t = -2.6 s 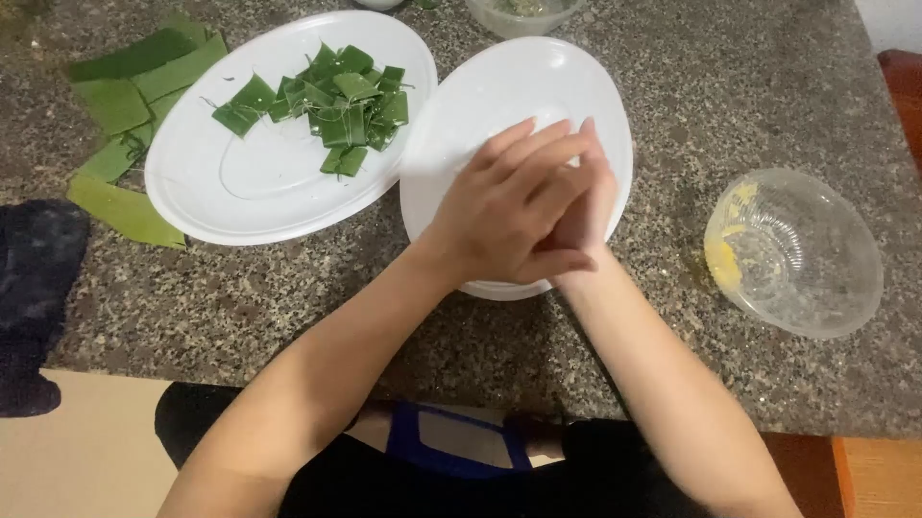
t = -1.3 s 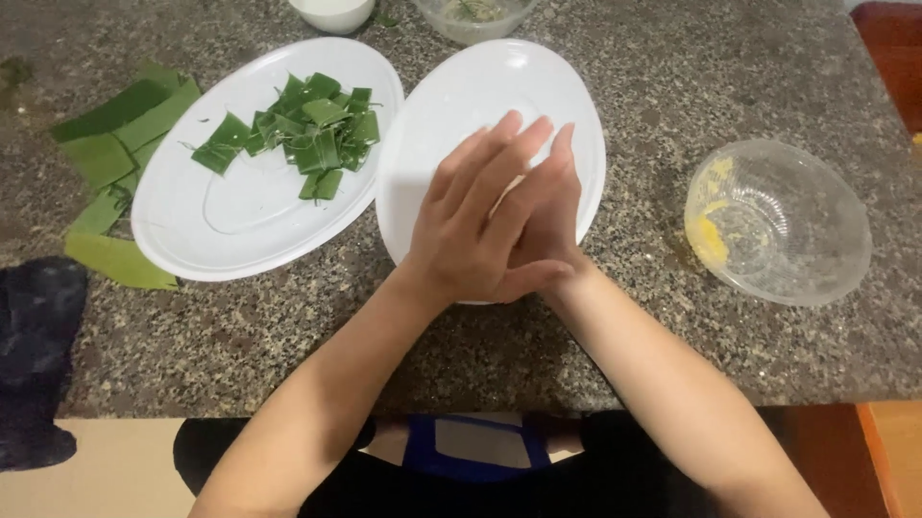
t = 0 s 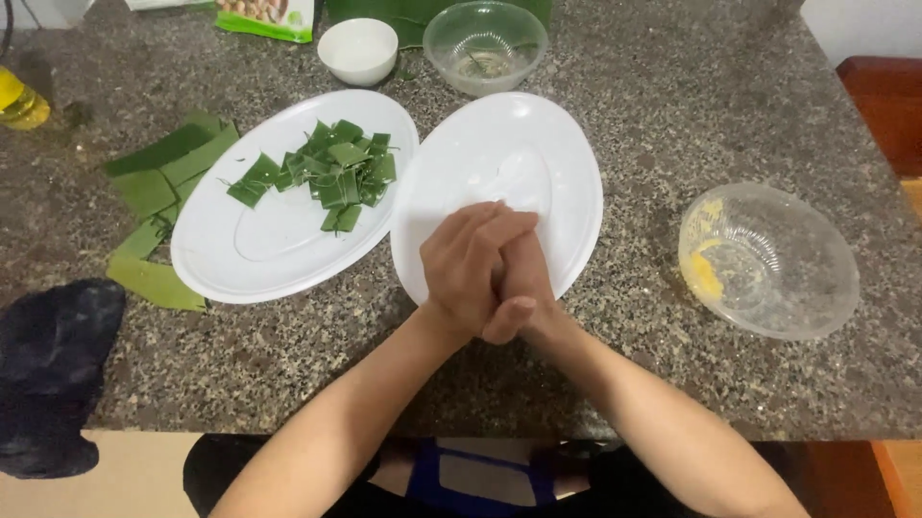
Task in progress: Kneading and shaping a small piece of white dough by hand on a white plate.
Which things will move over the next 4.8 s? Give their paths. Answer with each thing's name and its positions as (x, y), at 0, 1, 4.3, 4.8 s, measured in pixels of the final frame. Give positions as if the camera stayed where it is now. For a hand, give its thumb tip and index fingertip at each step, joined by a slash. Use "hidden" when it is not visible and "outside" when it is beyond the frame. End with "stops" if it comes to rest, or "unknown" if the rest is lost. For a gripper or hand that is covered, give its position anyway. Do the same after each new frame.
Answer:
white dough ball: hidden (548, 226) (472, 221) (463, 214)
left hand: (534, 312)/(534, 218) (419, 148)/(398, 80) unknown
right hand: (548, 230)/(471, 232) (625, 166)/(513, 208) (439, 164)/(474, 204) (426, 159)/(452, 164)

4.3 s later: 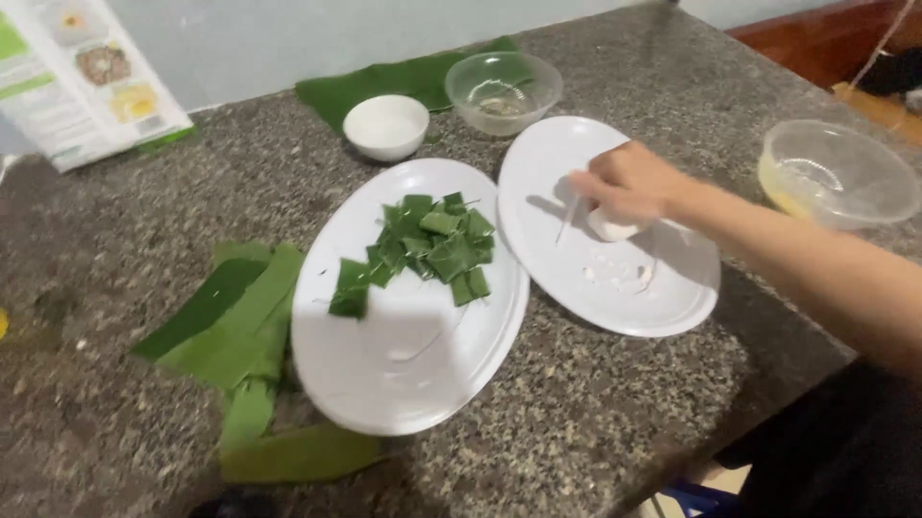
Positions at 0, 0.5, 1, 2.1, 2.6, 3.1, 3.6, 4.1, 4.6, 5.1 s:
white dough ball: (614, 223) (615, 215) (653, 214) (662, 200) (655, 204) (656, 201) (655, 203) (663, 200) (653, 206) (649, 213)
right hand: (566, 181)/(595, 210) (567, 177)/(570, 179) (623, 129)/(605, 120) (662, 162)/(644, 164) (662, 166)/(643, 183) (662, 157)/(639, 178) (661, 154)/(648, 187) (672, 143)/(661, 183) (663, 157)/(643, 183) (660, 174)/(636, 184)

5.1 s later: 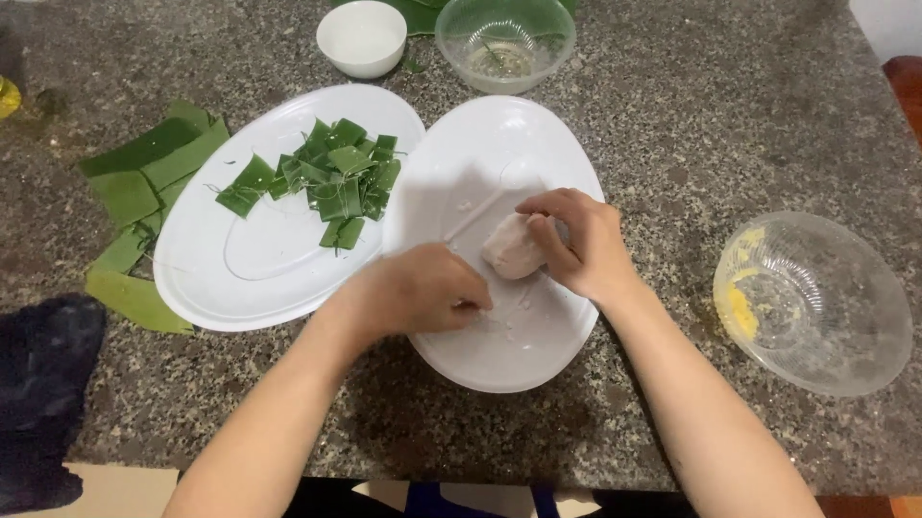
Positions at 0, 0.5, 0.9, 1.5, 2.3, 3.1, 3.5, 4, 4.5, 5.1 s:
white dough ball: (514, 246) (521, 250) (519, 246) (510, 266) (517, 256) (516, 260) (513, 261) (507, 258) (503, 256) (492, 259)
left hand: (473, 312)/(471, 313) (498, 271)/(518, 263) (495, 280)/(516, 263) (472, 282)/(491, 254) (495, 313)/(512, 238) (479, 353)/(518, 337) (490, 333)/(513, 341) (497, 350)/(499, 361) (492, 366)/(504, 375) (493, 341)/(490, 352)
right hand: (541, 211)/(523, 210) (506, 290)/(503, 214) (509, 286)/(500, 209) (502, 270)/(497, 211) (515, 245)/(487, 220) (509, 254)/(505, 216) (509, 247)/(500, 215) (489, 259)/(493, 207) (489, 258)/(486, 210) (484, 290)/(472, 244)

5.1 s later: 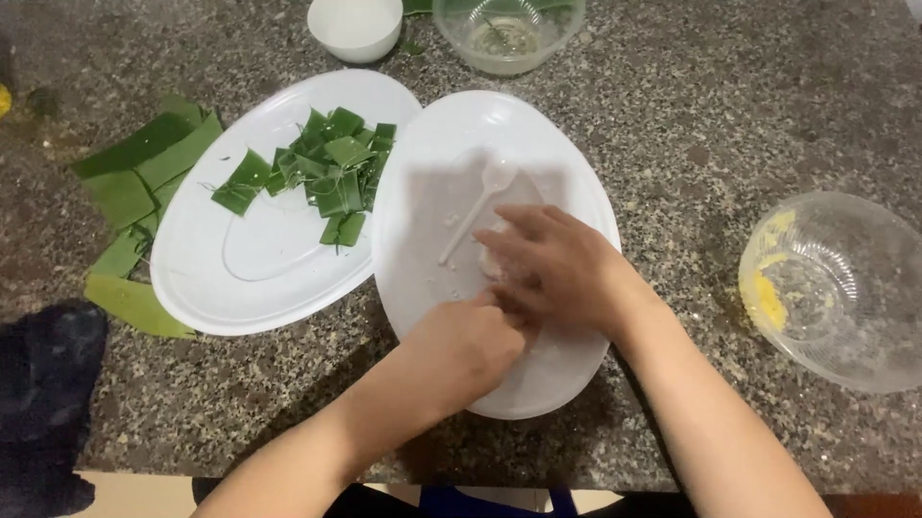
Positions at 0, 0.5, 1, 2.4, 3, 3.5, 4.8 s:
white dough ball: (500, 255) (498, 254) (557, 207) (564, 226) (545, 244) (532, 242) (531, 240)
left hand: (503, 340)/(500, 351) (502, 330)/(480, 357) (490, 336)/(488, 354) (546, 278)/(562, 245) (538, 288)/(526, 165) (514, 246)/(520, 163) (518, 257)/(521, 163)
right hand: (492, 287)/(478, 239) (493, 279)/(483, 231) (566, 183)/(555, 157) (557, 205)/(536, 157) (511, 254)/(509, 193) (531, 231)/(505, 187) (528, 227)/(510, 185)

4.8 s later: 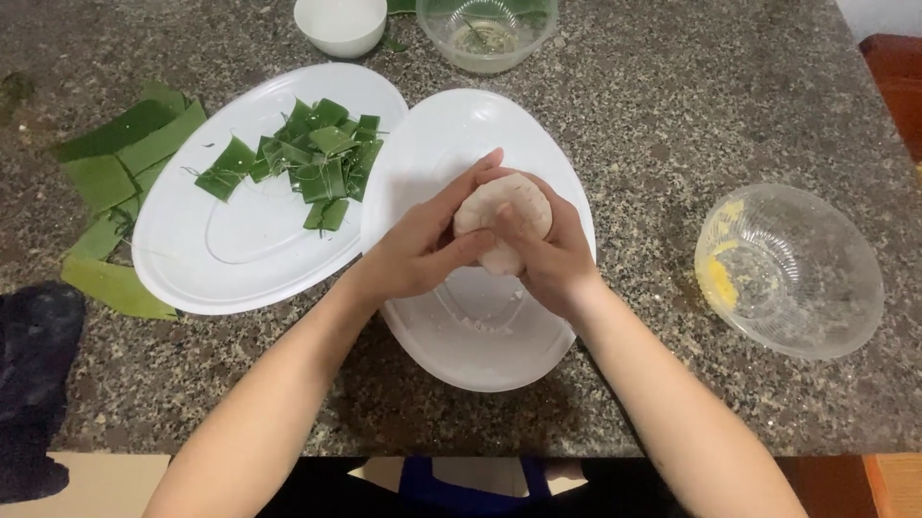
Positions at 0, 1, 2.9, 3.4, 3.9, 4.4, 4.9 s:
white dough ball: (503, 219) (510, 215) (500, 248) (504, 242) (501, 235) (497, 211) (505, 200)
left hand: (491, 233)/(494, 148) (525, 272)/(497, 144) (510, 275)/(529, 207) (509, 272)/(530, 204) (504, 259)/(519, 196) (508, 226)/(508, 170) (475, 188)/(484, 164)
right hand: (500, 206)/(484, 169) (522, 182)/(492, 169) unknown

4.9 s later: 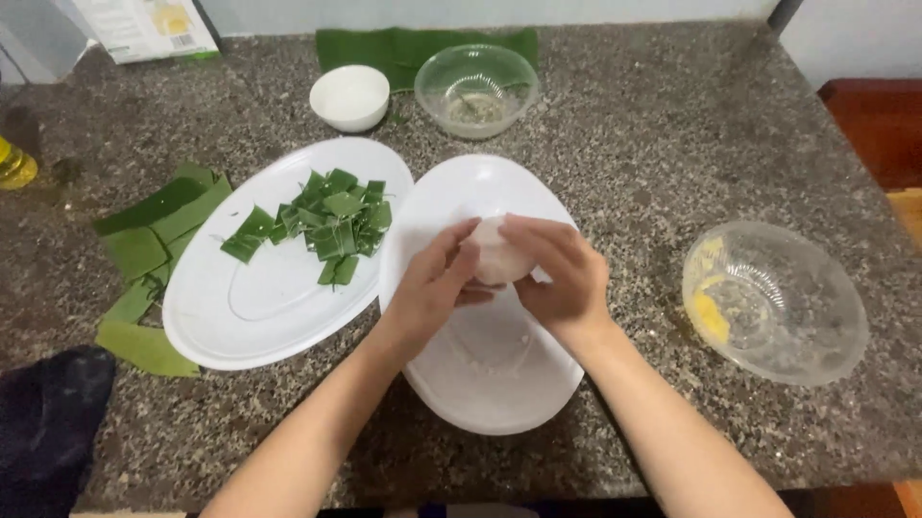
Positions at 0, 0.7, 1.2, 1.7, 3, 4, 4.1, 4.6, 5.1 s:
white dough ball: (498, 252) (488, 238) (490, 239) (492, 242) (484, 236) (497, 264) (498, 270) (499, 281) (499, 279)
left hand: (471, 242)/(479, 221) (492, 260)/(469, 195) (480, 258)/(465, 201) (457, 253)/(455, 193) (485, 255)/(453, 192) (491, 283)/(465, 229) (494, 288)/(465, 233) (511, 307)/(479, 235) (508, 302)/(478, 234)
right hand: (519, 249)/(504, 231) (509, 249)/(503, 213) (508, 249)/(512, 216) (549, 242)/(525, 224) (469, 290)/(502, 203) (461, 303)/(513, 200) (462, 305)/(503, 214) (467, 307)/(493, 239) (471, 304)/(487, 248)

